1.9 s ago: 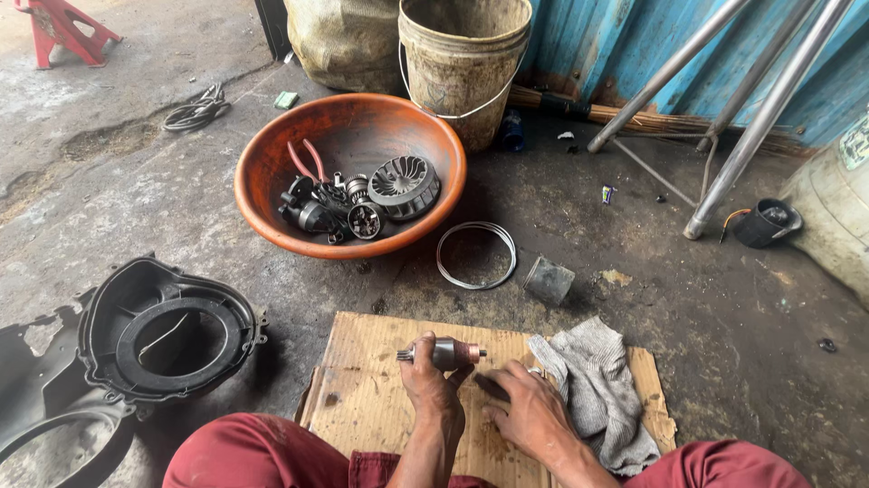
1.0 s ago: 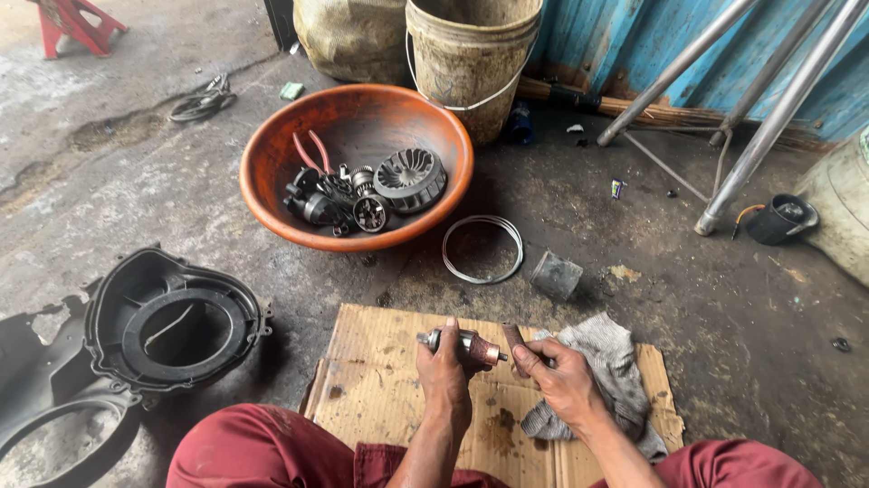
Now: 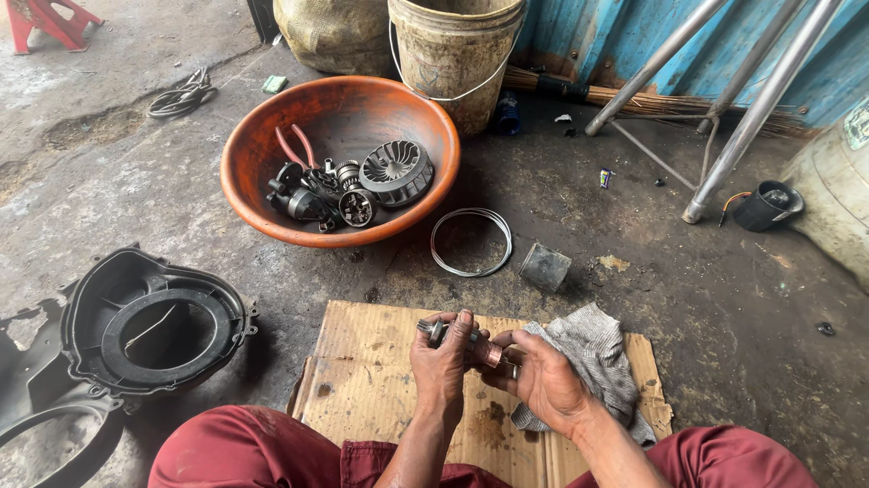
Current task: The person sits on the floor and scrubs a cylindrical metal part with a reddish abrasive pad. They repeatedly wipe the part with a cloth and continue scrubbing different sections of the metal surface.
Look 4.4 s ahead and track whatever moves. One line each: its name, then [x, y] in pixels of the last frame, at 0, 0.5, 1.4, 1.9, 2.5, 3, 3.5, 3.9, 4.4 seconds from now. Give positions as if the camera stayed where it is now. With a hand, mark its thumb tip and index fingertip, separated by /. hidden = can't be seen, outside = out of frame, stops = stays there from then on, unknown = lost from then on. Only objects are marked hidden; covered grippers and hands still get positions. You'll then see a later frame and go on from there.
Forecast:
reddish abrasive pad: [509, 357] [505, 350] [503, 378] [498, 381] [494, 382] [485, 373] [496, 371] stops
left hand: [465, 315]/[458, 316] [448, 308]/[451, 314] [442, 307]/[459, 322] stops
right hand: [523, 331]/[500, 342] [508, 340]/[499, 332] [502, 352]/[486, 364] [492, 354]/[477, 368] [499, 361]/[484, 364] [490, 368]/[495, 369] [482, 385]/[497, 368] [485, 381]/[495, 367] [479, 382]/[500, 362]

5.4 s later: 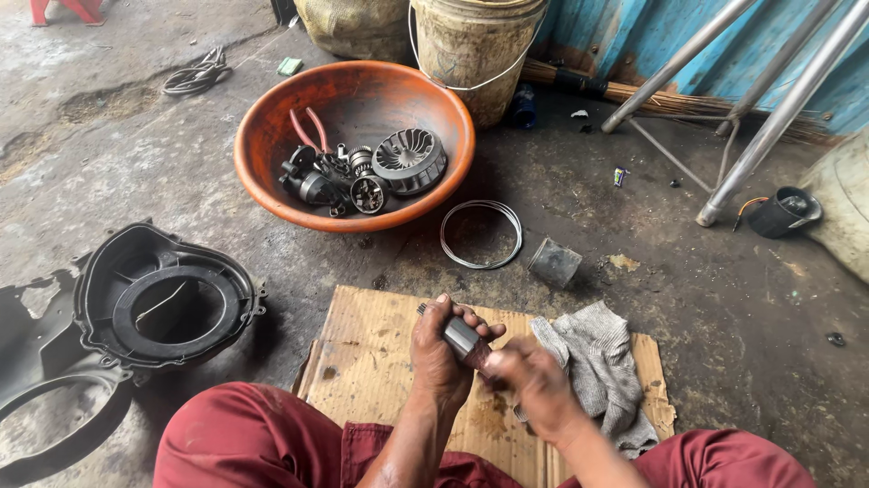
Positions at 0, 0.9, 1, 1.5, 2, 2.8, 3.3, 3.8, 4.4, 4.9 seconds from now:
reddish abrasive pad: [494, 369] [499, 364] [502, 370] [500, 373] [499, 374] [518, 358] [506, 367] [506, 363] [499, 360] [507, 373]
right hand: [497, 355]/[493, 354] [491, 364]/[504, 361] [505, 341]/[486, 356] [488, 361]/[490, 359] [499, 347]/[482, 348] [503, 362]/[519, 343] [496, 367]/[507, 359] [491, 370]/[509, 352] [497, 356]/[500, 348] [504, 343]/[489, 353]

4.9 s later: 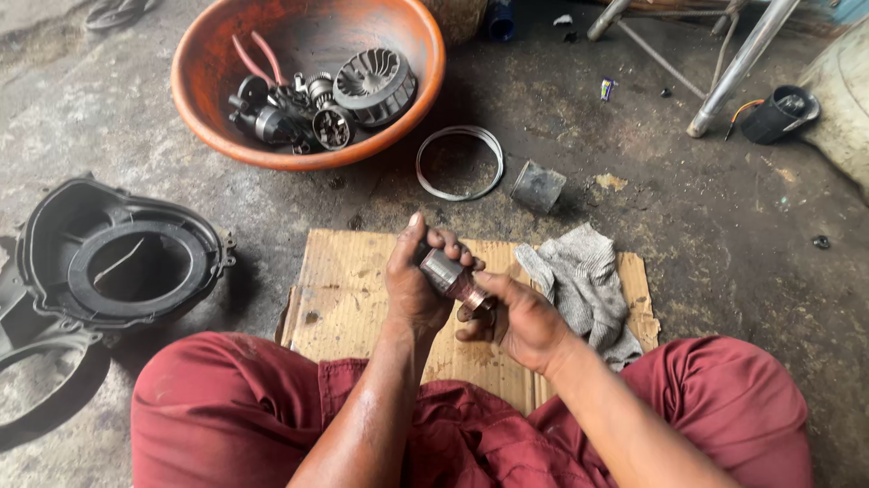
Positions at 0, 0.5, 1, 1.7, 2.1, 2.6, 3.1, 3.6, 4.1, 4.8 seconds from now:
left hand: [410, 218]/[432, 242] [410, 221]/[432, 242] [401, 219]/[426, 241] [404, 221]/[426, 242] [399, 221]/[423, 243] [403, 220]/[425, 243] [392, 210]/[420, 239] [399, 214]/[426, 242] stops
right hand: [479, 276]/[465, 287] [478, 280]/[468, 298] [482, 275]/[462, 291] [466, 307]/[486, 289] [462, 316]/[485, 292] [464, 311]/[483, 291] [465, 304]/[480, 289] [461, 305]/[477, 289] [463, 302]/[470, 295] [476, 292]/[466, 301]

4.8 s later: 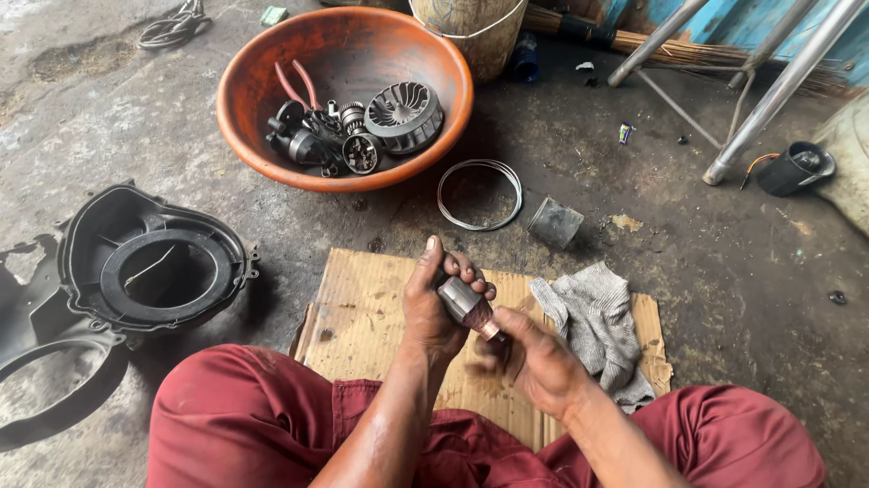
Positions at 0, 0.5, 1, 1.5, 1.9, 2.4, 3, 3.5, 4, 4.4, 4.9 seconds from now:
reddish abrasive pad: [496, 340] [501, 322] [508, 323] [504, 322] [501, 320] [499, 319] [497, 323] [504, 325] [499, 326] [496, 352] [509, 332]
left hand: [430, 237]/[452, 266] [426, 236]/[450, 265] [436, 236]/[454, 262] [428, 235]/[449, 262] [430, 241]/[456, 255] [427, 237]/[449, 264] [412, 234]/[440, 258] [421, 235]/[450, 261] [421, 237]/[446, 263] [430, 236]/[452, 269] [418, 238]/[444, 265]
right hand: [500, 314]/[489, 322] [494, 321]/[492, 320] [482, 331]/[497, 322] [484, 332]/[503, 312] [504, 308]/[501, 313] [491, 314]/[490, 308] [477, 339]/[500, 313] [482, 342]/[500, 318] [478, 340]/[495, 324] [511, 321]/[485, 336] [488, 352]/[508, 319]

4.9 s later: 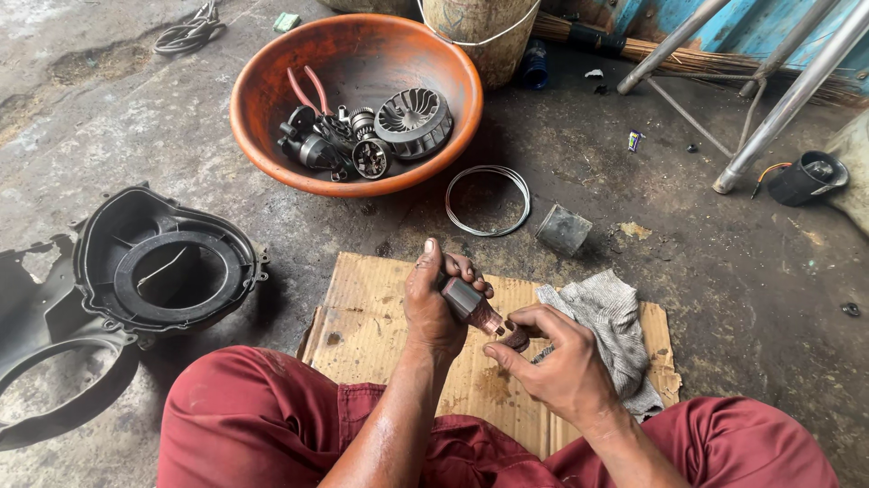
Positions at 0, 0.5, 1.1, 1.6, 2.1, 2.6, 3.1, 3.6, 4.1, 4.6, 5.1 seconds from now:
cylindrical metal motor armature: [463, 298] [486, 311] [489, 312] [500, 306] [504, 314] [496, 355] [501, 350] [497, 335] [490, 325] [487, 331] [496, 319]
left hand: [426, 243]/[450, 270] [457, 254]/[473, 280] [465, 248]/[481, 284] [461, 252]/[481, 279] [495, 262]/[507, 292] [492, 281]/[497, 320] [498, 285]/[496, 322] [490, 273]/[489, 310] [471, 267]/[480, 291] [469, 263]/[483, 295] [465, 256]/[479, 282]
right hand: [491, 357]/[512, 325] [489, 344]/[506, 320] [501, 338]/[505, 340] [509, 322]/[512, 329] [503, 350]/[515, 358] [500, 415]/[519, 423] [503, 384]/[514, 385] [491, 395]/[510, 399] [503, 357]/[507, 359] [498, 333]/[504, 332] [510, 335]/[515, 331]

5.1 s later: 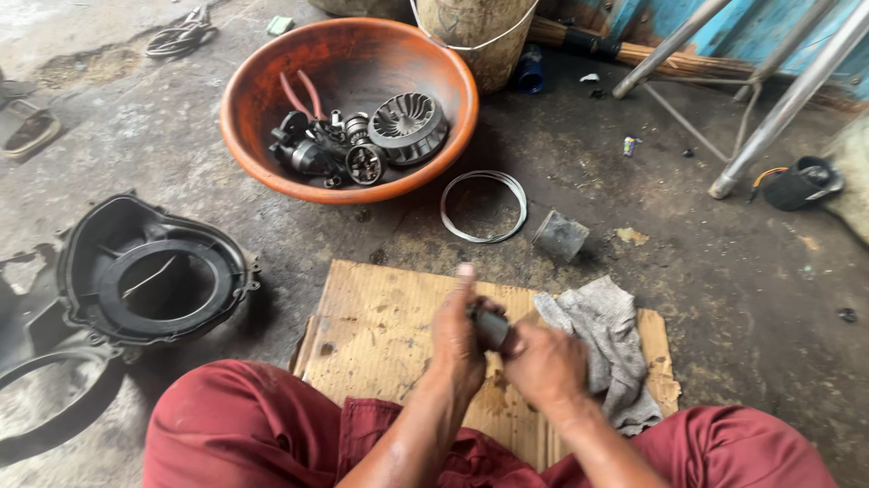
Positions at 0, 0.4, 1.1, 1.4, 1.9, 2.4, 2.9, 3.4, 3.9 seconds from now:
cylindrical metal motor armature: [492, 329] [487, 337] [487, 322] [501, 354] [498, 354] [488, 344] [486, 336] [442, 298] [492, 339]
reddish abrasive pad: hidden hidden hidden hidden hidden hidden [501, 353] [518, 328] hidden
left hand: [459, 265]/[474, 291] [470, 279]/[477, 307] [444, 263]/[480, 292] [484, 286]/[509, 321] [482, 277]/[495, 333] [477, 286]/[489, 317] [461, 271]/[472, 302] [394, 256]/[417, 271] [473, 282]/[495, 308]
right hand: [506, 344]/[511, 339] [498, 381]/[511, 384] [502, 339]/[508, 344] [514, 407]/[529, 409] [514, 425]/[523, 427] [482, 393]/[490, 383] [498, 360]/[505, 354] [490, 345]/[508, 314] [485, 379]/[493, 372]

